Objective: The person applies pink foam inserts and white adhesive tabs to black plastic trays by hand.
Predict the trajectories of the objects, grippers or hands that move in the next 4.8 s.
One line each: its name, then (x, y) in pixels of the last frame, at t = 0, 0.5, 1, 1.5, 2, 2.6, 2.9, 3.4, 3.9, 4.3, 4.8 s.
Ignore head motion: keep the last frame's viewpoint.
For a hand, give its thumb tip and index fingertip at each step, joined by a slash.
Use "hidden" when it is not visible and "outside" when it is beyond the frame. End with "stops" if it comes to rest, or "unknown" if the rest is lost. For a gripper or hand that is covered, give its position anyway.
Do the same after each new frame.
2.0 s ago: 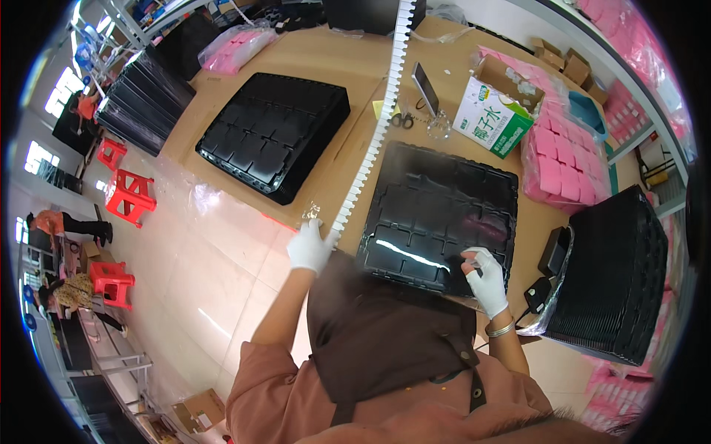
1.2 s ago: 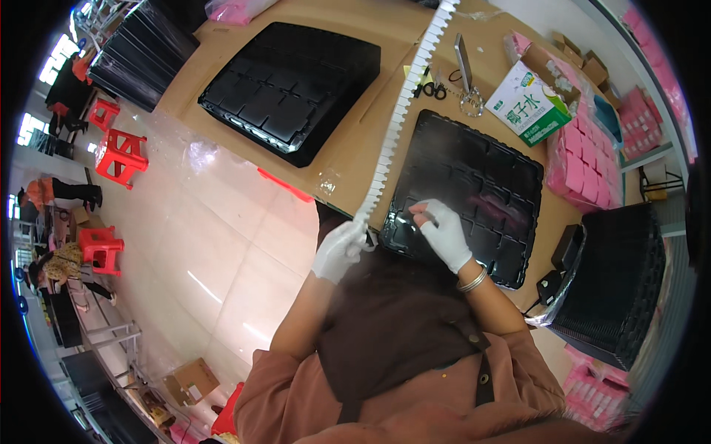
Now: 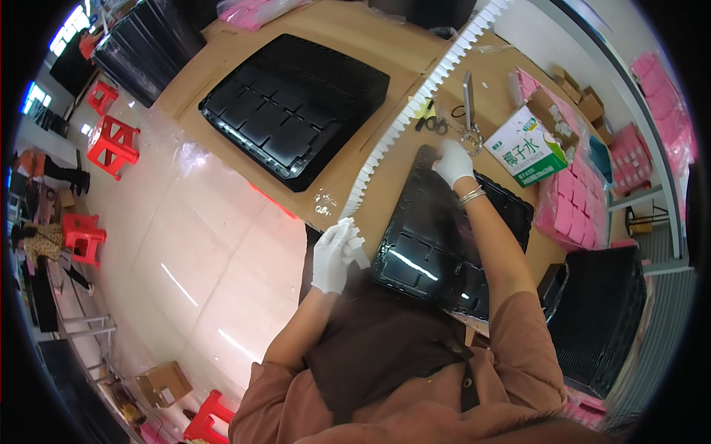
strip of white adhesive tabs: (409, 111) (409, 131) (405, 136) (395, 137) (413, 135) (414, 132) (418, 135) (418, 146) (397, 142) (399, 137) (416, 130)
white adhesive tab: hidden (375, 236) (396, 258) (396, 261) stops
white adhesive tab: hidden hidden hidden hidden (415, 258) (514, 213) stops
white adhesive tab: hidden hidden hidden hidden hidden hidden (394, 246) (424, 264) (489, 307) (510, 281) hidden
left hand: (344, 223)/(351, 221) (367, 227)/(373, 224) (358, 231)/(366, 233) (373, 241)/(378, 243) (376, 227)/(384, 227) (376, 234)/(383, 235) (390, 243)/(394, 240) (377, 228)/(388, 230) (370, 235)/(376, 233) (367, 236)/(371, 233) (376, 239)/(381, 239)
right hand: (437, 161)/(442, 156) (379, 242)/(380, 239) (403, 255)/(405, 252) (382, 254)/(382, 244) (416, 257)/(417, 255) (514, 208)/(525, 200) (396, 254)/(396, 249) (432, 265)/(435, 263) (495, 302)/(495, 301) (518, 280)/(518, 279) (518, 214)/(516, 212)

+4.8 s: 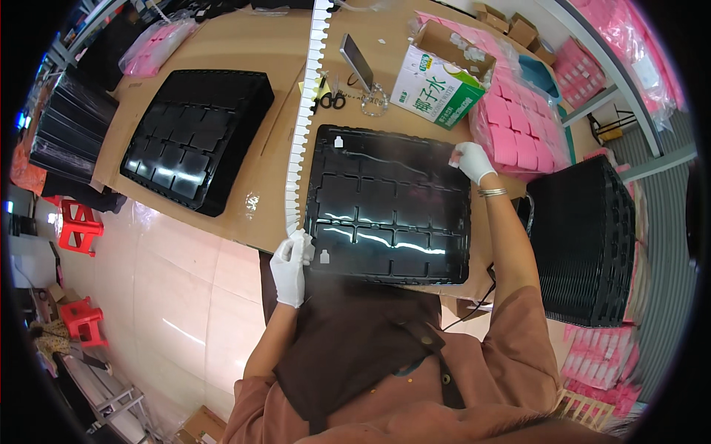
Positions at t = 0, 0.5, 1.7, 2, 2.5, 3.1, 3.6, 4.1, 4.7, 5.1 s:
strip of white adhesive tabs: (304, 117) (295, 117) (298, 104) (291, 105) (297, 114) (307, 137) (301, 137) (309, 109) stops
pink foam insert: hidden hidden hidden hidden hidden hidden hidden hidden (521, 128) (491, 136)
left hand: (298, 237)/(307, 235) (298, 234)/(308, 237) (296, 241)/(303, 240) (293, 242)/(299, 239) (291, 238)/(294, 232) (302, 249)/(285, 235) (295, 253)/(283, 242) (281, 258)/(270, 245) (283, 244)/(282, 235) (331, 240)/(331, 223)
right hand: (457, 160)/(454, 159) (454, 160)/(455, 158) (348, 137)/(348, 137) (349, 140)/(348, 138) (358, 156)/(350, 159) (342, 254)/(334, 252) (338, 252)/(336, 253) (477, 55)/(476, 54) (507, 137)/(511, 138) (498, 153)/(493, 151)

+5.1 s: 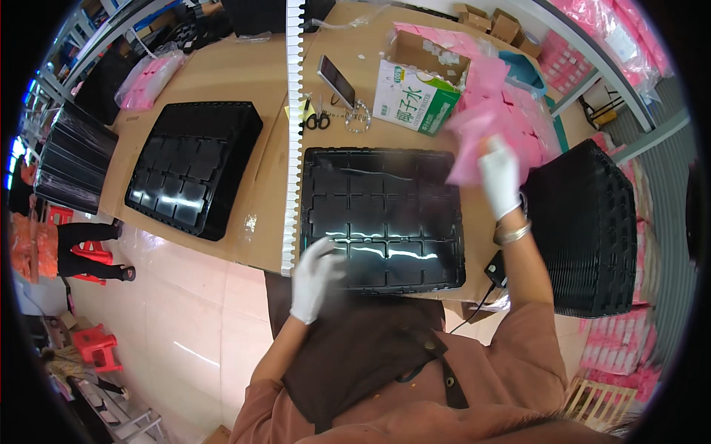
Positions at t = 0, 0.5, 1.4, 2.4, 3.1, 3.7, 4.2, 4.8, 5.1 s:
black plastic tray: (383, 220) (383, 220) (383, 220) (383, 220) (383, 220) (382, 214) (381, 212) (101, 144) (177, 141)
pink foam insert: (475, 139) (381, 202) (386, 216) (383, 218) (382, 211) (383, 215) (381, 212) (104, 139) hidden
left hand: (327, 254)/(326, 238) (334, 218)/(337, 222) (327, 254)/(306, 220) (363, 192)/(348, 163) (336, 210)/(332, 183) (311, 291)/(318, 278) (314, 258)/(292, 239) (131, 316)/(112, 300) (201, 192)/(198, 183)
right hand: (484, 155)/(479, 154) (453, 209)/(472, 195) (451, 260)/(449, 263) (413, 185)/(436, 162) (433, 210)/(442, 184) (455, 289)/(449, 275) (444, 263)/(463, 247) (430, 249)/(435, 230) (395, 272)/(394, 259)

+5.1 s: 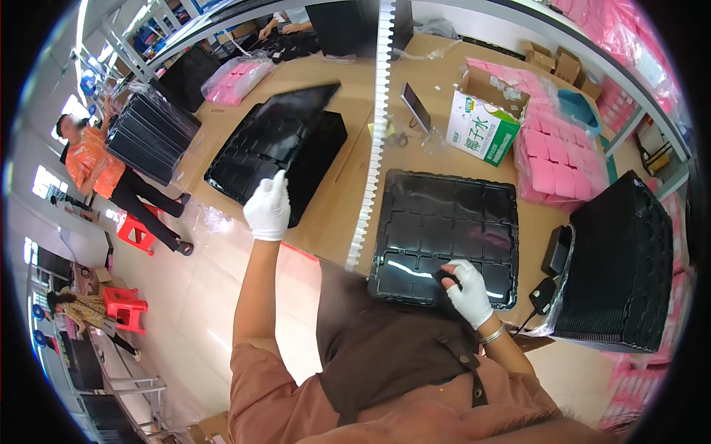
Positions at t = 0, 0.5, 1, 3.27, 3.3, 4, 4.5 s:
strip of white adhesive tabs: (379, 133) (379, 133) (356, 160) (325, 173) (325, 173) (356, 160) (345, 150)
black plastic tray: (270, 135) (269, 152) stops
white adhesive tab: hidden hidden hidden hidden hidden (381, 257) (503, 199)
left hand: (284, 183)/(283, 174) (292, 195)/(290, 185) (359, 271)/(347, 261) (336, 240)/(345, 240) (335, 241)/(345, 241) (367, 235)/(376, 235) (352, 237)/(360, 235)
right hand: (446, 282)/(447, 270) (450, 280)/(449, 272) (420, 260)/(418, 251) (395, 279)/(395, 276) (395, 282)/(394, 278) (389, 258)/(388, 257) (507, 197)/(509, 192)

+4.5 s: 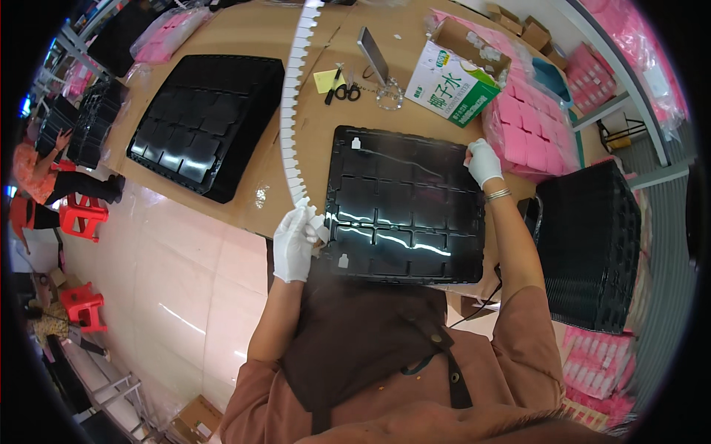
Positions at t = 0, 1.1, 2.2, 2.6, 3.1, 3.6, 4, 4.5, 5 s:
strip of white adhesive tabs: (289, 109) (292, 114) (291, 113) (317, 117) (308, 116) (315, 106) (300, 100) (308, 103) (307, 104)
white adhesive tab: hidden (463, 255) (465, 268) (460, 271) (461, 267) hidden hidden hidden hidden
left hand: (299, 209)/(308, 205) (292, 217)/(301, 212) (290, 225)/(295, 219) (308, 221)/(315, 218) (304, 224)/(310, 222) (306, 222)/(314, 220) (302, 218)/(311, 221) (308, 217)/(316, 217) (309, 218)/(317, 219)
right hand: (470, 160)/(474, 155) (466, 251)/(469, 248) (471, 264)/(470, 263) (464, 264)/(468, 261) (468, 263)/(469, 261) (475, 163)/(472, 161) (470, 159)/(469, 158) (471, 162)/(469, 160) (395, 144)/(391, 144)

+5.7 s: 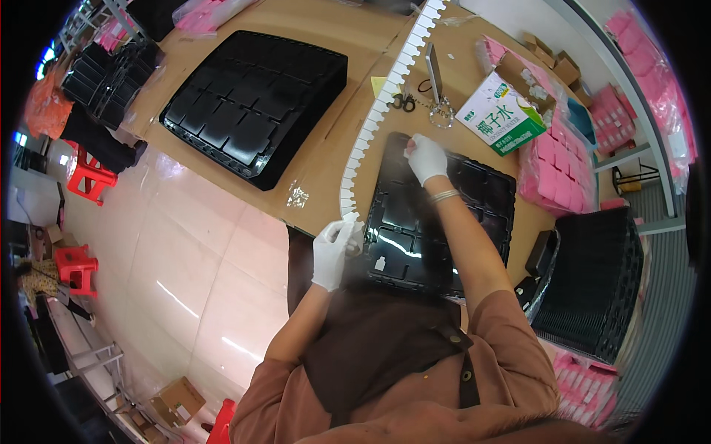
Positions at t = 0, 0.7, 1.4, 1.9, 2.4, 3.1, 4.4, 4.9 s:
strip of white adhesive tabs: (380, 107) (378, 116) (379, 139) (383, 152) (426, 131) (485, 125) stops
pink foam insert: hidden hidden hidden hidden hidden (557, 166) (440, 203) (441, 203)
left hand: (350, 224)/(355, 226) (353, 226)/(358, 227) (356, 235)/(347, 221) (341, 254)/(335, 245) (346, 256)/(340, 243) (339, 237)/(343, 234) (386, 240)/(361, 211) (377, 238)/(364, 209)
right hand: (411, 150)/(412, 149) (410, 147)/(411, 146) (397, 254)/(388, 250) (387, 257)/(383, 257) (548, 96)/(547, 92) (561, 169)/(561, 172) (484, 231)/(494, 233) (487, 237)/(497, 238)

